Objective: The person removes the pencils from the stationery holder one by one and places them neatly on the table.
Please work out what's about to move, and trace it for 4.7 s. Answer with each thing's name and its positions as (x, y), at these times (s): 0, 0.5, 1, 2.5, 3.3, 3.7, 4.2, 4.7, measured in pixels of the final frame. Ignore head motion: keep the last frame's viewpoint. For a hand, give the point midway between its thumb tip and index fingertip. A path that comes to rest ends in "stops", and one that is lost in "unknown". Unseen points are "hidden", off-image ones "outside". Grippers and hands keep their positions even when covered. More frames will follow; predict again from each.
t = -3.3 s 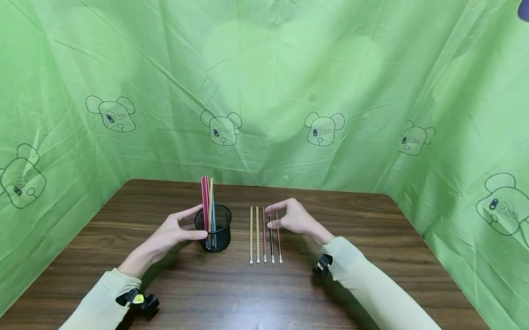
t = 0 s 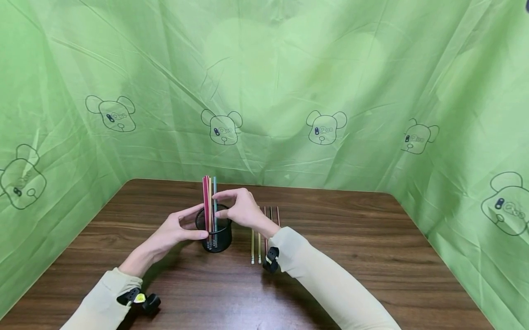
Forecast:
light blue pencil: (215, 212) (214, 212) (216, 209) (228, 192) (246, 195) (263, 206) (279, 217) (285, 224)
right hand: (210, 208) (207, 209) (209, 203) (224, 183) (242, 187) (259, 198) (275, 210) (282, 218)

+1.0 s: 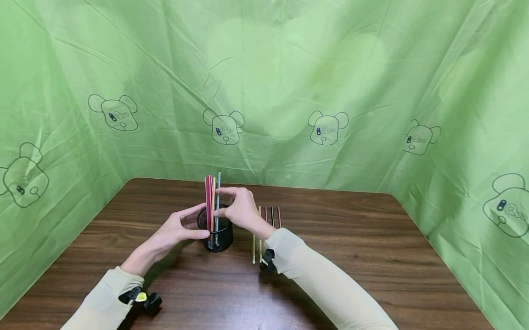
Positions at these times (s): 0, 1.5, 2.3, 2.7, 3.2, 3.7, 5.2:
light blue pencil: (217, 208) (230, 191) (248, 195) (265, 206) (281, 217) (287, 224) (289, 231)
right hand: (211, 202) (226, 183) (243, 187) (260, 198) (277, 210) (283, 218) (285, 226)

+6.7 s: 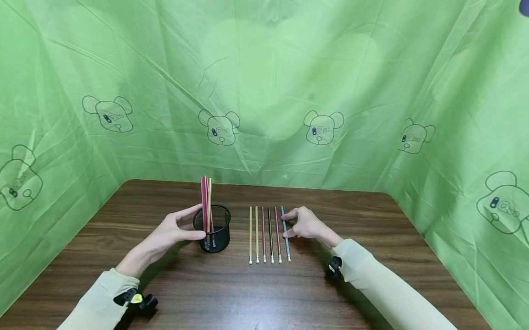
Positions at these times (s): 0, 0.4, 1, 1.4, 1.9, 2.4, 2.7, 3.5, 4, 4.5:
right hand: (281, 229) (281, 228) (281, 228) (280, 228) (281, 225) (282, 219) (278, 216) (255, 211) (237, 209) (223, 209)

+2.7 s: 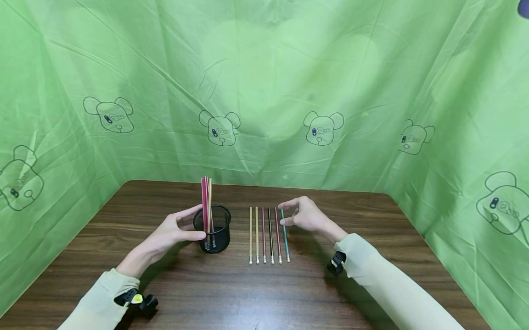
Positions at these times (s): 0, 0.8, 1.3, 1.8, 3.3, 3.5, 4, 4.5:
right hand: (278, 216) (255, 211) (237, 209) (223, 209) (209, 208) stops

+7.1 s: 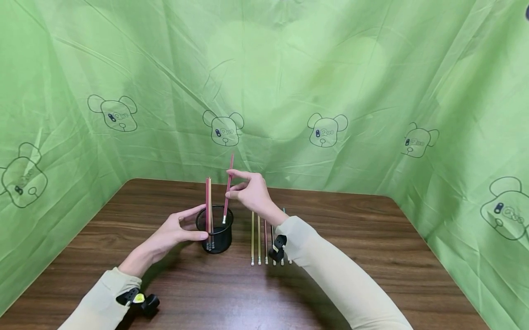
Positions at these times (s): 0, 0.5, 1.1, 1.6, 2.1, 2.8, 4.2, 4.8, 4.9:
pink-red pencil: (228, 189) (236, 184) (255, 194) (271, 203) (289, 214) (300, 226) (299, 234) stops
right hand: (223, 183) (228, 179) (245, 188) (262, 198) (281, 210) (291, 222) (291, 233) stops

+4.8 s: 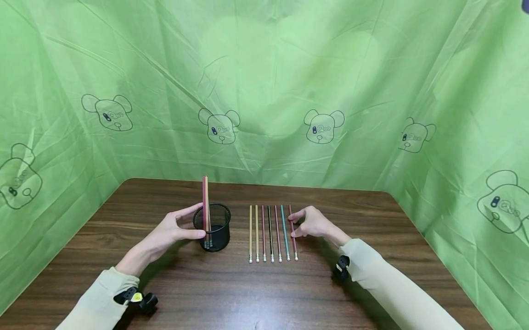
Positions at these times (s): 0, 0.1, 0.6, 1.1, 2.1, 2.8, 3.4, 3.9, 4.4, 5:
pink-red pencil: (293, 233) (293, 233) (292, 232) (292, 232) (289, 219) stops
right hand: (289, 229) (289, 229) (289, 229) (290, 229) (273, 215) (230, 206) (207, 205) stops

